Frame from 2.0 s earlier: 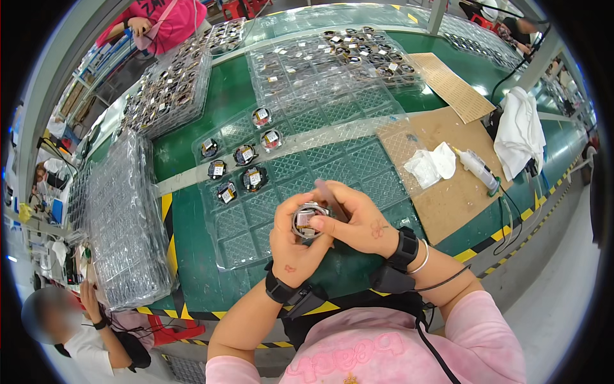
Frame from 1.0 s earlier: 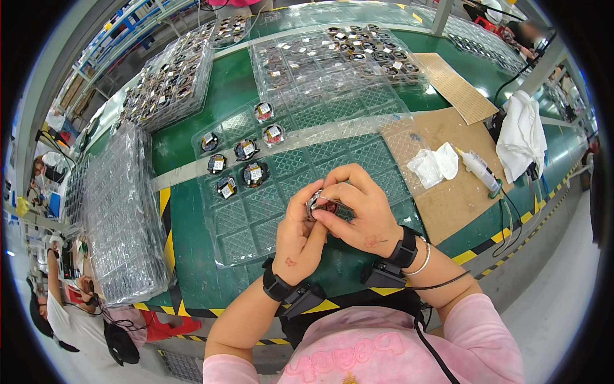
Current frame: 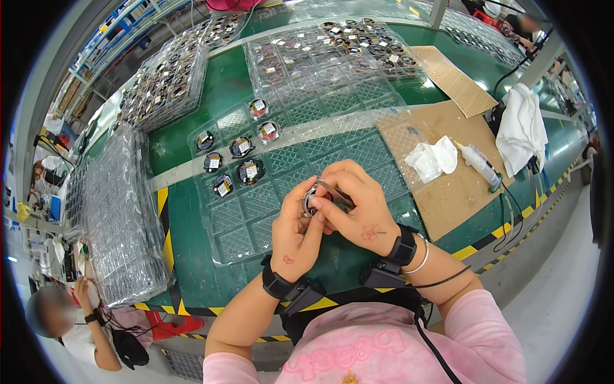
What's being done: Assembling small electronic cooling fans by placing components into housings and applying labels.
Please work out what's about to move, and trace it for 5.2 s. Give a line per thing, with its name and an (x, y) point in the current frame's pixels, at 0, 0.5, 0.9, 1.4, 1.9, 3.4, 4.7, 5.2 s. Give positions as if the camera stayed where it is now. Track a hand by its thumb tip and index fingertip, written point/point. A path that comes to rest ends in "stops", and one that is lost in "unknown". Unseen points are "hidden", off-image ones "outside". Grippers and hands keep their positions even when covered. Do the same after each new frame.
silver round housing with battery and red circuit board: (314, 200) (309, 196) (312, 201) (313, 202) (310, 200) (306, 205) (303, 214) (308, 211)
metal tweezers: (336, 195) (338, 203) (331, 202) (335, 200) (340, 195) (336, 199) (331, 218) (340, 188)
left hand: (320, 211)/(311, 177) (318, 209)/(308, 170) (319, 213)/(314, 177) (317, 210)/(311, 178) (307, 200)/(305, 184) (320, 217)/(309, 182) (318, 232)/(318, 183) (325, 225)/(314, 180)
right hand: (321, 200)/(323, 191) (324, 206)/(321, 193) (323, 202)/(324, 192) (323, 202)/(326, 192) (325, 198)/(328, 189) (318, 209)/(320, 192) (322, 216)/(315, 207) (323, 206)/(321, 190)

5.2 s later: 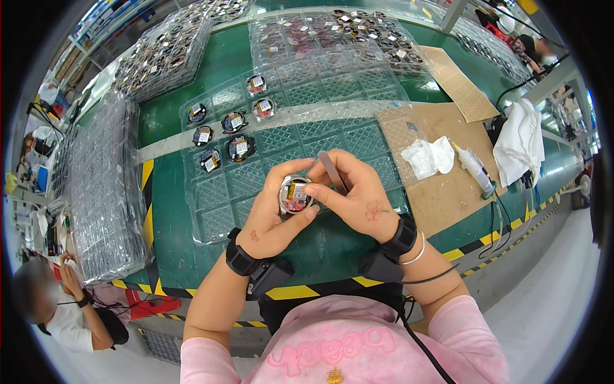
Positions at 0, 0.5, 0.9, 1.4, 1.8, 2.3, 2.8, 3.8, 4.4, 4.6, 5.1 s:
silver round housing with battery and red circuit board: (296, 194) (300, 194) (301, 192) (304, 185) (306, 182) (313, 177) (304, 187) (313, 191) (311, 185) (307, 185) (304, 183)
metal tweezers: (333, 174) (325, 169) (326, 168) (346, 167) (354, 161) (350, 167) (329, 191) (332, 179) (332, 173) (326, 176) (319, 170)
left hand: (313, 211)/(306, 162) (315, 212)/(311, 164) (318, 209)/(312, 163) (291, 184)/(299, 150) (291, 179)/(299, 166) (308, 191)/(304, 152) (317, 205)/(308, 162) (315, 200)/(306, 168) (317, 197)/(303, 160) (310, 197)/(298, 160) (310, 196)/(296, 161)
right hand: (313, 190)/(312, 174) (310, 190)/(305, 176) (309, 186)/(307, 176) (312, 181)/(320, 163) (323, 168)/(334, 153) (322, 172)/(332, 156) (315, 187)/(313, 177) (305, 195)/(318, 177) (303, 187)/(313, 159) (299, 194)/(302, 164) (296, 192)/(303, 153)

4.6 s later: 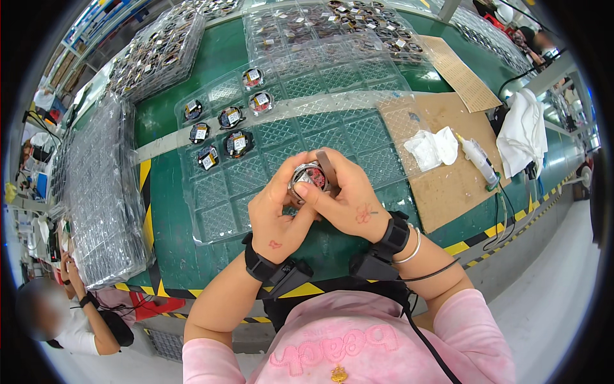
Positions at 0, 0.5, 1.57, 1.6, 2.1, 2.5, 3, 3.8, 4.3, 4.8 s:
silver round housing with battery and red circuit board: (309, 180) (305, 178) (293, 175) (294, 175) (298, 185) (300, 190) (294, 187) (299, 183) stops
metal tweezers: (328, 171) (321, 165) (352, 150) (351, 155) (326, 178) (324, 181) (319, 193) (328, 189) (328, 183) (332, 164)
left hand: (313, 193)/(299, 155) (313, 192)/(297, 156) (310, 189)/(292, 151) (309, 188)/(292, 151) (315, 196)/(300, 164) (315, 199)/(295, 168) (313, 195)/(284, 163) (309, 197)/(284, 166) (309, 194)/(283, 166) (319, 195)/(292, 154)
right hand: (301, 190)/(303, 159) (298, 188)/(304, 147) (327, 165)/(329, 158) (323, 169)/(326, 161) (305, 199)/(309, 176) (307, 192)/(308, 175) (309, 195)/(309, 186) (305, 198)/(313, 194) (301, 195)/(313, 192) (302, 197)/(310, 158)

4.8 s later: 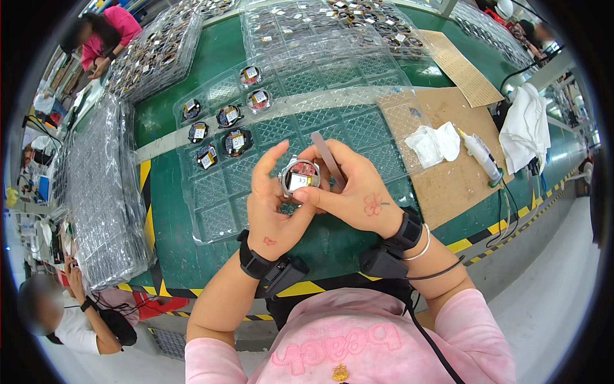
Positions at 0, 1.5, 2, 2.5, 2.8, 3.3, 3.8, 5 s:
silver round housing with battery and red circuit board: (300, 178) (295, 185) (294, 185) (293, 183) (298, 186) (300, 189) (300, 185) (300, 193)
metal tweezers: (329, 161) (325, 165) (324, 162) (325, 176) (326, 169) (330, 167) (330, 170) (325, 167)
left hand: (317, 193)/(289, 152) (312, 194)/(297, 162) (311, 195)/(294, 162) (309, 192)/(293, 159) (314, 197)/(303, 165) (317, 200)/(307, 167) (315, 195)/(308, 164) (302, 195)/(304, 169)
right hand: (300, 195)/(307, 156) (311, 185)/(302, 173) (306, 186)/(303, 173) (313, 184)/(312, 172) (316, 190)/(315, 176) (315, 184)/(314, 176) (315, 184)/(319, 175) (312, 190)/(306, 182)

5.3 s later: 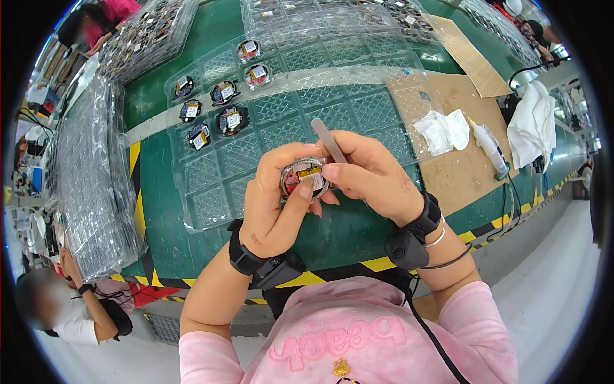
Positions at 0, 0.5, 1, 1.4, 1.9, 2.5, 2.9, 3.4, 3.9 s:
silver round housing with battery and red circuit board: (305, 179) (308, 182) (306, 180) (306, 177) (309, 172) (271, 100) (270, 107) stops
metal tweezers: (330, 145) (336, 152) (333, 150) (334, 147) (332, 149) (349, 126) (353, 125) stops
left hand: (309, 184)/(310, 149) (325, 200)/(322, 155) (325, 195)/(313, 149) (326, 190)/(311, 149) (328, 191)/(314, 147) (278, 109)/(263, 83) (179, 121)/(178, 113) (186, 119)/(179, 114) (185, 104)/(181, 101)
right hand: (326, 168)/(310, 161) (315, 186)/(315, 166) (314, 173)/(319, 166) (315, 173)/(321, 170) (313, 174)/(311, 160) (327, 141)/(319, 141) (330, 140)/(323, 141) (336, 135)/(329, 138) (334, 135)/(327, 138)

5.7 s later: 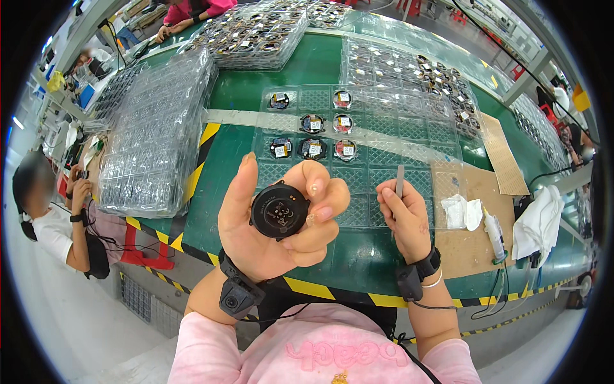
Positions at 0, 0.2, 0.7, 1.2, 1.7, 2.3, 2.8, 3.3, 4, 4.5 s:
metal tweezers: (399, 185) (399, 185) (398, 185) (396, 185) (395, 185) (395, 185) (396, 187) (380, 210) stops
black round housing with battery: (279, 211) (277, 207) (249, 144) hidden hidden (272, 187) (279, 195) (345, 196) (330, 195) (328, 207)
black round housing with battery: (280, 148) (280, 148) (280, 148) (283, 147) (279, 139) (295, 209) (303, 222) (347, 219) (347, 211) (344, 212)
left hand: (238, 149)/(310, 190) (242, 156)/(300, 188) (259, 140)/(261, 142) (276, 143)/(271, 138) (270, 136)/(274, 131) (258, 188)/(265, 192) (265, 204)/(273, 208) (325, 206)/(338, 205) (327, 187)/(354, 181) (338, 190)/(340, 195)

